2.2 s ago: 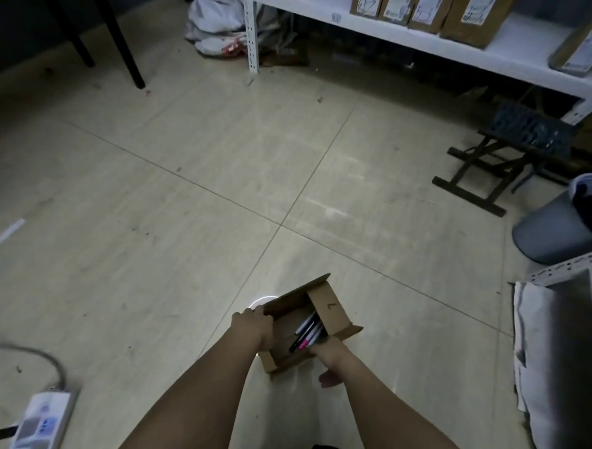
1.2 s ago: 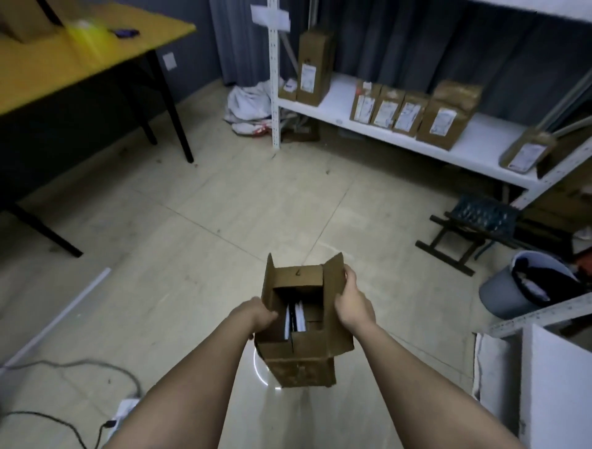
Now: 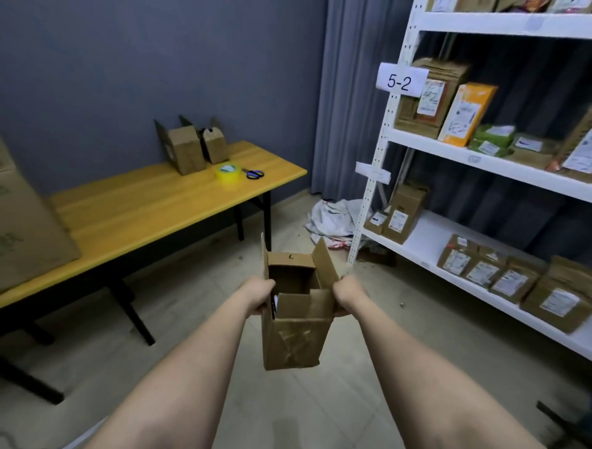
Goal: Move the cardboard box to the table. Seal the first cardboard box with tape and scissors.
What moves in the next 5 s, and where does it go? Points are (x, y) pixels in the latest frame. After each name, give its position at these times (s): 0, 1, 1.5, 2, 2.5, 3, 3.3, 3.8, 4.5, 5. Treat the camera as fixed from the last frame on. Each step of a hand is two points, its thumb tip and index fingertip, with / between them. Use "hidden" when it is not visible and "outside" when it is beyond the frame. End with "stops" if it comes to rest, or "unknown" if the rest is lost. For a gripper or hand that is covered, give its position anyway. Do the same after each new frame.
open cardboard box holding pens: (296, 310) (226, 191) (173, 172) (138, 166) (129, 159) (130, 160) stops
left hand: (272, 282)/(273, 291) (199, 168)/(202, 175) (141, 151)/(145, 159) (104, 147)/(108, 155) (99, 142)/(103, 148) (102, 147)/(102, 154) (100, 151)/(97, 158) (104, 156)/(103, 161) (165, 149)/(169, 143) (222, 171)/(221, 163)
right hand: (340, 286)/(332, 290) (248, 162)/(247, 169) (190, 144)/(190, 150) (151, 137)/(152, 144) (143, 134)/(143, 139) (143, 137)/(143, 142) (140, 139)/(140, 143) (137, 140)/(141, 142) (188, 155)/(188, 159) (234, 155)/(237, 159)

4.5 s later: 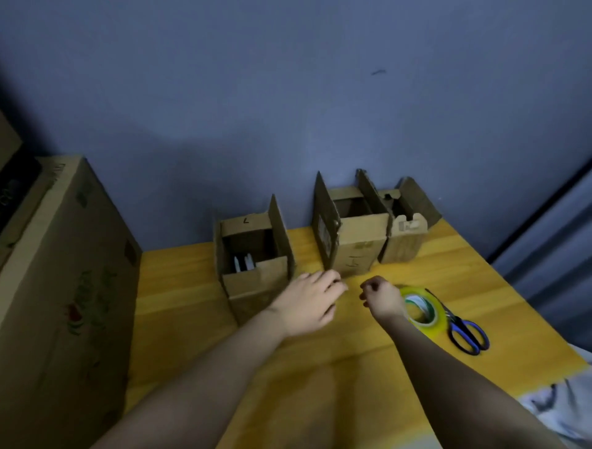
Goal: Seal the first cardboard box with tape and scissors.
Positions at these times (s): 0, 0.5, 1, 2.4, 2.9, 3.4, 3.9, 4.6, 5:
yellow roll of packing tape: (421, 312) (414, 314) (403, 313) (436, 305) (422, 303) (439, 311) (434, 329) (427, 324) (446, 318)
left hand: (335, 305)/(346, 284) (415, 332)/(412, 301) (433, 326)/(423, 311) (471, 279)/(463, 280) (463, 274)/(428, 277) (469, 291)/(460, 298) (466, 283)/(440, 296) (457, 291)/(437, 299) (456, 291)/(435, 275)
right hand: (363, 285)/(359, 289) (441, 288)/(441, 290) (447, 297)/(437, 293) (470, 265)/(468, 270) (476, 258)/(470, 265) (462, 259)/(472, 262) (466, 261)/(473, 264) (473, 267)/(474, 269) (479, 271)/(474, 271)

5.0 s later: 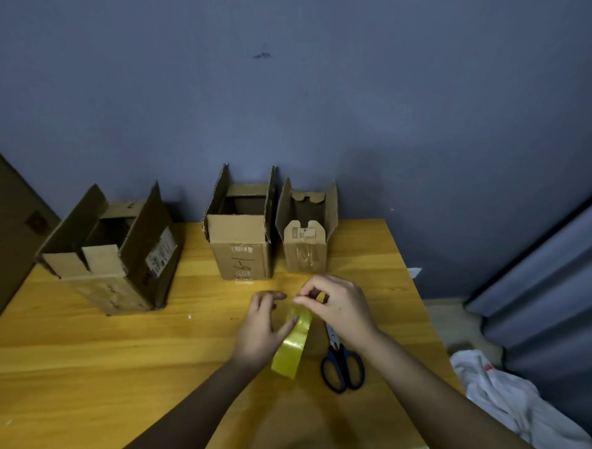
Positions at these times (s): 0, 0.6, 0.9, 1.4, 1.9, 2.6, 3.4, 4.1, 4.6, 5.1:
yellow roll of packing tape: (291, 343) (299, 326) (300, 318) (185, 337) (18, 360) outside outside outside (33, 362) (55, 357)
blue-handled scissors: (339, 358) (339, 358) (339, 358) (298, 353) (150, 364) outside (8, 372) (24, 360) (30, 356) (34, 352)
cut strip of clear tape: hidden hidden hidden hidden hidden hidden hidden (36, 310) (43, 298) (65, 309)
left hand: (297, 314)/(285, 292) (305, 281)/(302, 282) (289, 277)/(286, 283) (197, 287)/(192, 292) (65, 301)/(71, 302) (43, 319)/(51, 321) (46, 326)/(49, 328) (38, 301)/(39, 300) (48, 328)/(47, 300) (71, 357)/(61, 311)
right hand: (295, 295)/(301, 295) (324, 276)/(318, 273) (351, 329)/(353, 328) (303, 360)/(324, 357) (193, 367)/(212, 359) (74, 395)/(118, 347) (95, 380)/(115, 345) (116, 356)/(123, 335) (115, 356)/(125, 331) (119, 350)/(129, 328)

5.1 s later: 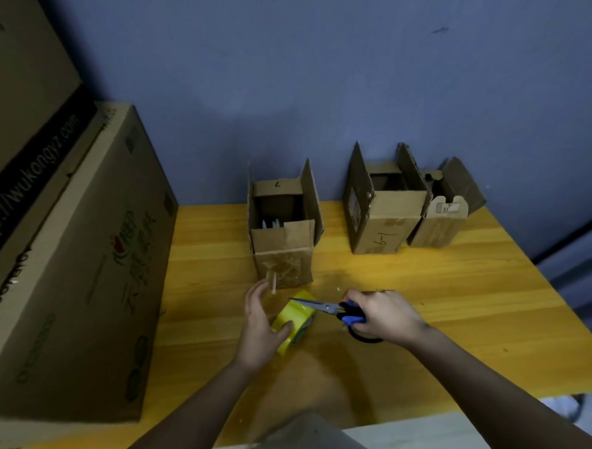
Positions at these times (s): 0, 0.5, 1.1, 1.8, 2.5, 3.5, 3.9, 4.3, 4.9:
yellow roll of packing tape: (293, 322) (294, 321) (294, 320) (295, 320) (390, 306) stops
blue-handled scissors: (343, 313) (363, 291) (356, 335) (353, 342) stops
cut strip of clear tape: (272, 281) (283, 288) (280, 285) (280, 286) (299, 297) (323, 299) (315, 271) (308, 243) (298, 229)
left hand: (291, 324)/(268, 283) (294, 325)/(274, 285) (293, 326)/(276, 286) (297, 327)/(277, 286) (308, 318)/(295, 287) (313, 288)/(320, 290) (311, 263)/(311, 256) (312, 238)/(292, 226) (283, 230)/(289, 233)
right hand: (345, 316)/(342, 296) (365, 298)/(372, 278) (355, 339)/(366, 322) (294, 318)/(292, 317) (375, 321)/(382, 296) (342, 288)/(338, 290) (312, 251)/(310, 249) (310, 228)/(308, 226) (301, 207)/(299, 203)

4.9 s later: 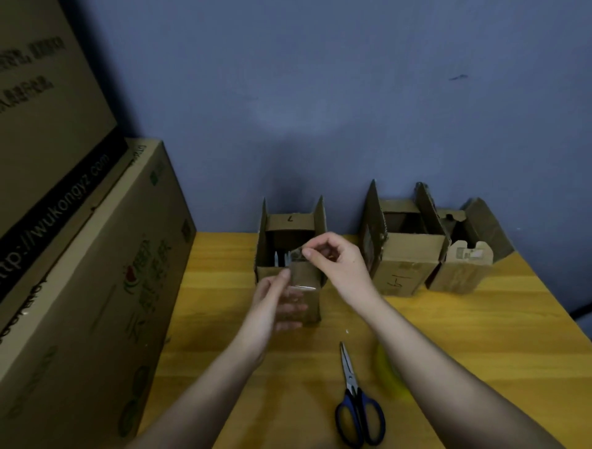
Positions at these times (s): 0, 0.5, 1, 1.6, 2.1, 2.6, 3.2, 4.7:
left hand: (286, 273)/(292, 276) (292, 293)/(291, 291) (291, 286)/(291, 285) (288, 285)/(290, 285) (289, 285)/(290, 286) (289, 282)/(291, 284) (287, 282)/(288, 285) (287, 265)/(292, 257)
right hand: (305, 251)/(303, 247) (297, 261)/(295, 254) (294, 267)/(290, 247) (295, 273)/(294, 255) (296, 274)/(294, 261) (291, 265)/(294, 255) (292, 260)/(293, 255) (293, 257)/(295, 253)

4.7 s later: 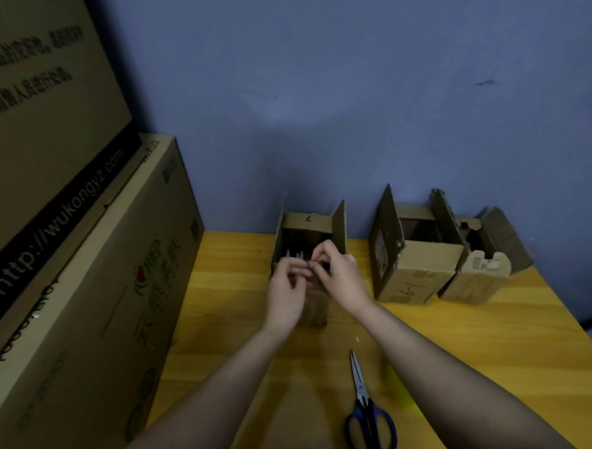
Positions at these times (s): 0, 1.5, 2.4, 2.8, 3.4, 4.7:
open cardboard box holding pens: (305, 264) (305, 269) (308, 275) (305, 275) (306, 276) (312, 276)
cut strip of clear tape: (309, 275) (310, 280) (308, 290) stops
left hand: (303, 271)/(309, 263) (304, 277)/(305, 267) (308, 284)/(305, 278) (291, 282)/(291, 245) (276, 286)/(284, 248) (294, 275)/(284, 247)
right hand: (309, 263)/(312, 259) (316, 275)/(314, 271) (307, 289)/(305, 277) (301, 310)/(303, 270) (297, 330)/(306, 285) (303, 300)/(301, 270)

